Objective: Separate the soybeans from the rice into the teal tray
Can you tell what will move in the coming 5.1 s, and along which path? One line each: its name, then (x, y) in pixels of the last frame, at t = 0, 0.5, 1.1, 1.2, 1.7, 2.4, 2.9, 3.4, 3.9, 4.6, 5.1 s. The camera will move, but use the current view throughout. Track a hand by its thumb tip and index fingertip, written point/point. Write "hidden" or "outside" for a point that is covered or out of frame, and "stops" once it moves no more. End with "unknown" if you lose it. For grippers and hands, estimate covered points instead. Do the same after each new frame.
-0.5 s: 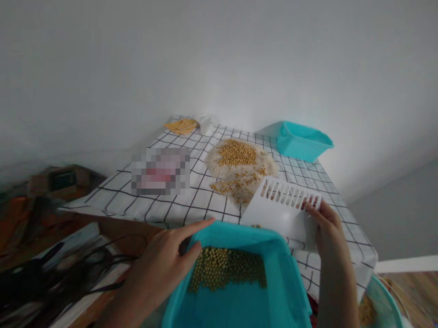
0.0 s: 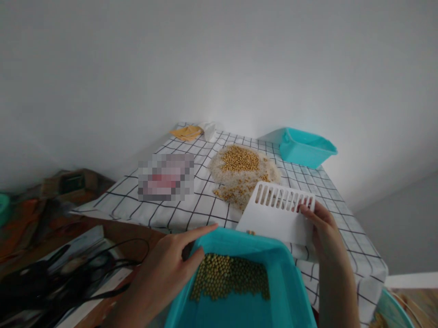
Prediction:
white slotted plastic scraper: (278, 212) (308, 200) (306, 202) (306, 202) (303, 200) (274, 208) (276, 204) (291, 192) (283, 199) (275, 210) (280, 200)
left hand: (203, 246)/(218, 227) (201, 246)/(217, 230) (204, 244)/(210, 221) (205, 243)/(209, 223) (207, 242)/(214, 226) (204, 237)/(213, 225) (204, 235)/(211, 224) (204, 234)/(212, 224) (203, 237)/(214, 224) (210, 235)/(218, 225) (209, 235)/(217, 222)
right hand: (301, 206)/(298, 202) (325, 207)/(322, 198) (325, 207)/(322, 200) (325, 207)/(322, 200) (324, 208)/(320, 200) (298, 206)/(296, 206) (299, 204)/(298, 204) (315, 199)/(314, 198) (307, 200)/(304, 195) (301, 206)/(298, 200) (303, 201)/(300, 199)

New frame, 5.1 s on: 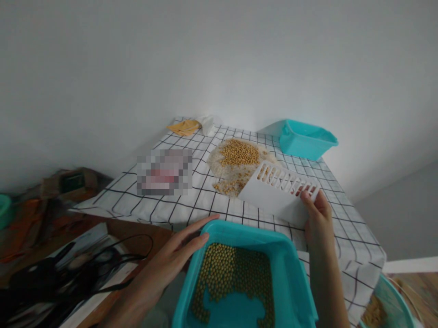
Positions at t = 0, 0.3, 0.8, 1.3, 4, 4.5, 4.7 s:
white slotted plastic scraper: (281, 192) (281, 193) (280, 194) (281, 193) (281, 192) (299, 186) (296, 185)
left hand: (210, 228)/(218, 216) (208, 230)/(215, 217) (204, 234)/(213, 240) (194, 259)/(217, 239) (189, 246)/(180, 277) (187, 244)/(182, 282) (184, 244)/(182, 284)
right hand: (304, 193)/(300, 191) (304, 193)/(300, 191) (303, 193)/(301, 191) (304, 193)/(301, 192) (306, 193)/(303, 191) (322, 194)/(320, 188) (321, 194)/(320, 190)

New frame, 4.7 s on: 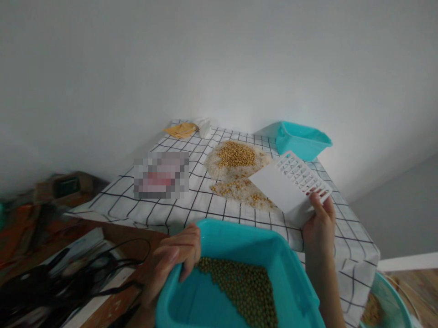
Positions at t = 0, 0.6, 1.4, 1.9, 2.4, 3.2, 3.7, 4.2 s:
white slotted plastic scraper: (291, 186) (278, 193) (276, 195) (276, 194) (275, 196) (272, 199) (265, 202) (256, 204)
left hand: (180, 245)/(178, 284) (183, 241)/(181, 281) (182, 242)/(179, 279) (184, 240)/(179, 279) (182, 240)/(180, 281) (181, 238)/(180, 281) (184, 233)/(180, 275) (171, 220)/(177, 274)
right hand: (315, 194)/(314, 190) (303, 194)/(300, 191) (300, 196)/(298, 191) (300, 196)/(298, 192) (298, 196)/(295, 190) (297, 197)/(293, 193) (289, 199)/(286, 199) (277, 196)/(273, 197)

